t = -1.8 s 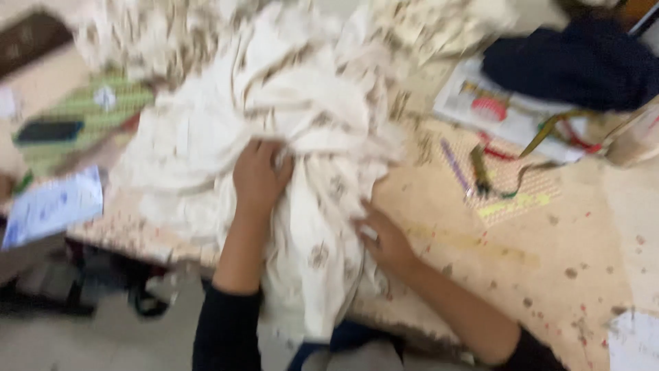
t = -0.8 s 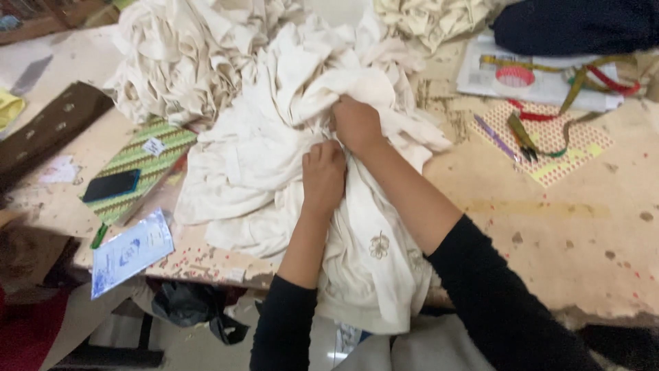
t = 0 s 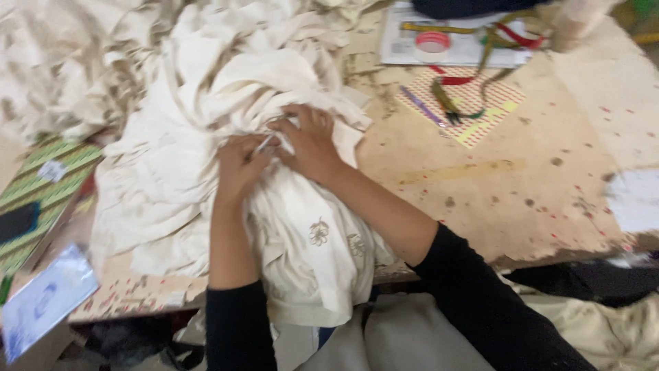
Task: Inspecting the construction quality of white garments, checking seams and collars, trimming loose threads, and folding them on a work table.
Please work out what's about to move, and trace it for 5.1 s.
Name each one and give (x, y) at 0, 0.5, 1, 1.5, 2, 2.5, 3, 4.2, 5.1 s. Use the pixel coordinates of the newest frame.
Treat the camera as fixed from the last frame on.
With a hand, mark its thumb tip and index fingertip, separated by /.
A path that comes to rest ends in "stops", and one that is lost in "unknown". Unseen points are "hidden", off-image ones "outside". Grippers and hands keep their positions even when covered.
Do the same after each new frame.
bundle of white embroidered garments: (242, 139) (238, 152) (246, 128) (223, 130) (212, 155) (196, 171) (210, 165) (227, 149) (236, 162)
orange thread snips: (449, 109) (442, 90) (461, 87) (434, 77) (412, 143) (426, 133) (280, 146) (273, 153) (401, 119)
yellow, red and green measuring tape: (486, 54) (486, 54) (504, 43) (496, 51) stops
left hand: (272, 156)/(268, 156) (275, 162)/(256, 168) (276, 162)/(254, 170) (272, 162)/(254, 176) (274, 160)/(255, 169) (280, 155)/(256, 169) (281, 154)/(254, 166) (278, 157)/(259, 171) (312, 202)/(298, 170)
right hand: (279, 151)/(273, 126) (429, 110)/(432, 104) (471, 89)/(475, 77) (439, 93)/(438, 86) (403, 177)/(411, 160) (438, 140)/(434, 127) (284, 122)/(286, 160) (274, 150)/(289, 178) (396, 134)/(400, 133)

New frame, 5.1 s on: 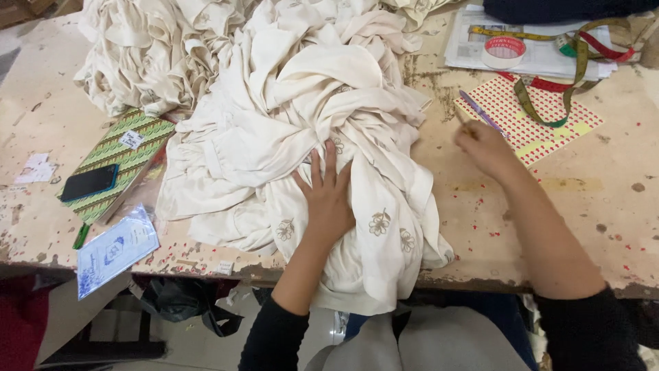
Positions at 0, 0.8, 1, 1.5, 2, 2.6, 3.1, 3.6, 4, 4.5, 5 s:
bundle of white embroidered garments: (307, 144) (307, 64) (296, 60) (286, 50) (276, 52) (285, 82) (285, 82) (285, 82) (285, 82) (265, 72) (257, 68)
white embroidered blouse: hidden hidden hidden hidden hidden (177, 33) (349, 146) (454, 188) (421, 253) (408, 198) (403, 173)
orange thread snips: (462, 124) (485, 127) (485, 129) (488, 132) (487, 125) (498, 122) (523, 113) stops
left hand: (359, 196)/(350, 163) (341, 101)/(340, 80) (328, 100)/(329, 73) (315, 99)/(308, 63) (296, 78)/(286, 63) (89, 6)/(101, 15) (424, 192)/(411, 193) (334, 195)/(343, 154) (432, 232)/(428, 221) (332, 125)/(332, 111) (258, 134)/(257, 136)
right hand: (454, 138)/(457, 139) (490, 140)/(496, 127) (489, 143)/(498, 129) (497, 142)/(498, 129) (493, 138)/(497, 124) (507, 133)/(507, 117) (422, 162)/(439, 136) (554, 155)/(576, 142) (428, 230)/(447, 177) (399, 198)/(418, 151) (388, 188)/(403, 149)

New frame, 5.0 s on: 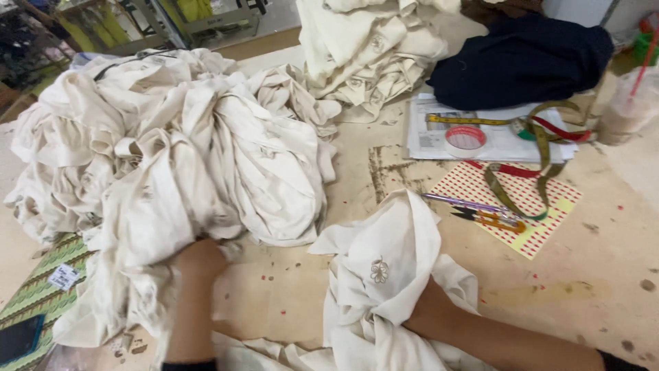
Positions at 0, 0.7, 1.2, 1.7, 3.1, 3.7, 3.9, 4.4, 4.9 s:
bundle of white embroidered garments: (211, 180) (201, 168) (201, 220) stops
white embroidered blouse: (386, 299) (379, 297) (364, 303) (354, 298) (351, 304) (387, 356) (397, 357) outside outside
left hand: (216, 250)/(216, 251) (261, 199)/(255, 172) (307, 267)/(309, 217) (321, 290)/(320, 272) (301, 292)/(303, 292) (280, 349)/(266, 330) (314, 364)/(300, 342) outside (276, 268)/(236, 260)
right hand: (373, 320)/(382, 268) (364, 300)/(378, 262) (353, 251)/(365, 214) (478, 232)/(482, 213) (511, 268)/(487, 247) (546, 304)/(537, 282) (562, 314)/(553, 297) outside/(639, 275) (610, 316)/(571, 295)

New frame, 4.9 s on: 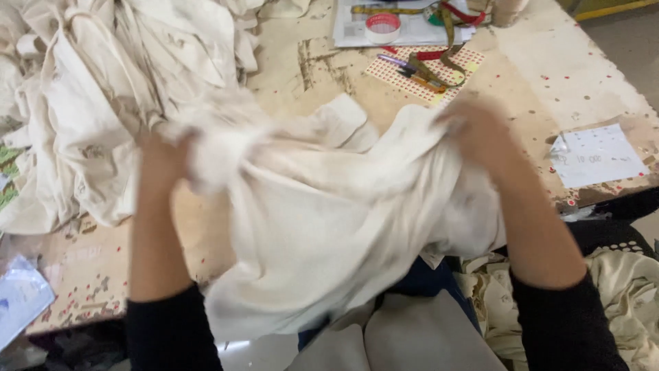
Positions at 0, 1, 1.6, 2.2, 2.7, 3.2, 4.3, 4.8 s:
white embroidered blouse: (340, 211) (334, 200) (276, 209) (259, 212) (294, 191) (297, 181) (324, 166) (359, 184)
left hand: (201, 128)/(164, 129) (184, 141)/(179, 143) (328, 181)/(311, 180) (54, 205)/(16, 183) (245, 208)/(239, 199) (226, 202)/(226, 205) (140, 148)/(144, 145) (223, 215)/(211, 228)
right hand: (461, 136)/(438, 125) (441, 105)/(447, 103) (342, 236)/(317, 243) (376, 136)/(365, 110) (464, 121)/(457, 107) (438, 155)/(420, 134) (509, 94)/(523, 50) (432, 186)/(427, 164)

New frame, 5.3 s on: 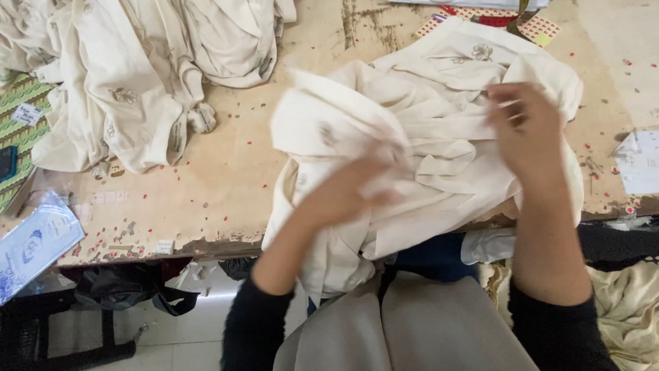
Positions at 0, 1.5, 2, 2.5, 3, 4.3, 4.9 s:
white embroidered blouse: (412, 160) (407, 174) (407, 176) (407, 176) (402, 174) (395, 164) (389, 156)
left hand: (384, 185)/(386, 164) (230, 189)/(227, 194) (234, 191)/(226, 182) (230, 190)/(232, 196) (222, 193)/(227, 192) (249, 153)/(235, 139) (253, 147)/(242, 134)
right hand: (498, 111)/(488, 95) (553, 144)/(570, 117) (550, 142)/(567, 114) (549, 142)/(567, 114) (583, 130)/(582, 121) (580, 102)/(612, 75) (581, 98)/(608, 78)

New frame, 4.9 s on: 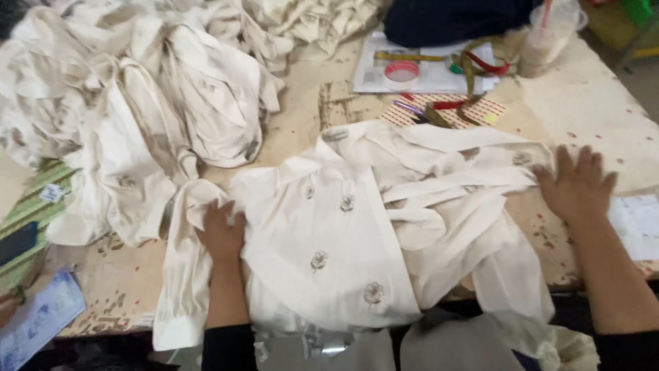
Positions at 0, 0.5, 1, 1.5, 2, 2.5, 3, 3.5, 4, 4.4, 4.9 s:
white embroidered blouse: (371, 227) (371, 227) (368, 239) (364, 239) (357, 245) (352, 242) (356, 238) (406, 236) (408, 266) (388, 255) (357, 225)
orange thread snips: (427, 121) (427, 121) (427, 121) (427, 121) (427, 121) (438, 119) (446, 128) stops
purple pen: (409, 107) (409, 107) (409, 107) (409, 107) (409, 107) (423, 108) (437, 118) stops
sheet of red dot stickers: (448, 112) (448, 112) (448, 112) (448, 112) (448, 112) (442, 117) (443, 129) stops
left hand: (241, 222)/(234, 211) (238, 232)/(231, 224) (228, 229)/(224, 225) (220, 229)/(218, 226) (216, 243)/(215, 241) (220, 231)/(216, 229) (228, 226)/(215, 217) (199, 203)/(192, 196) (239, 249)/(228, 232) (299, 255)/(283, 235) (378, 195)/(362, 169)
right hand: (539, 179)/(564, 160) (535, 172)/(564, 156) (539, 173)/(567, 152) (527, 180)/(539, 159) (462, 146)/(457, 130) (420, 132)/(426, 113) (509, 177)/(533, 170) outside (650, 233)/(650, 225) (572, 211)/(596, 176) (393, 198)/(389, 176)

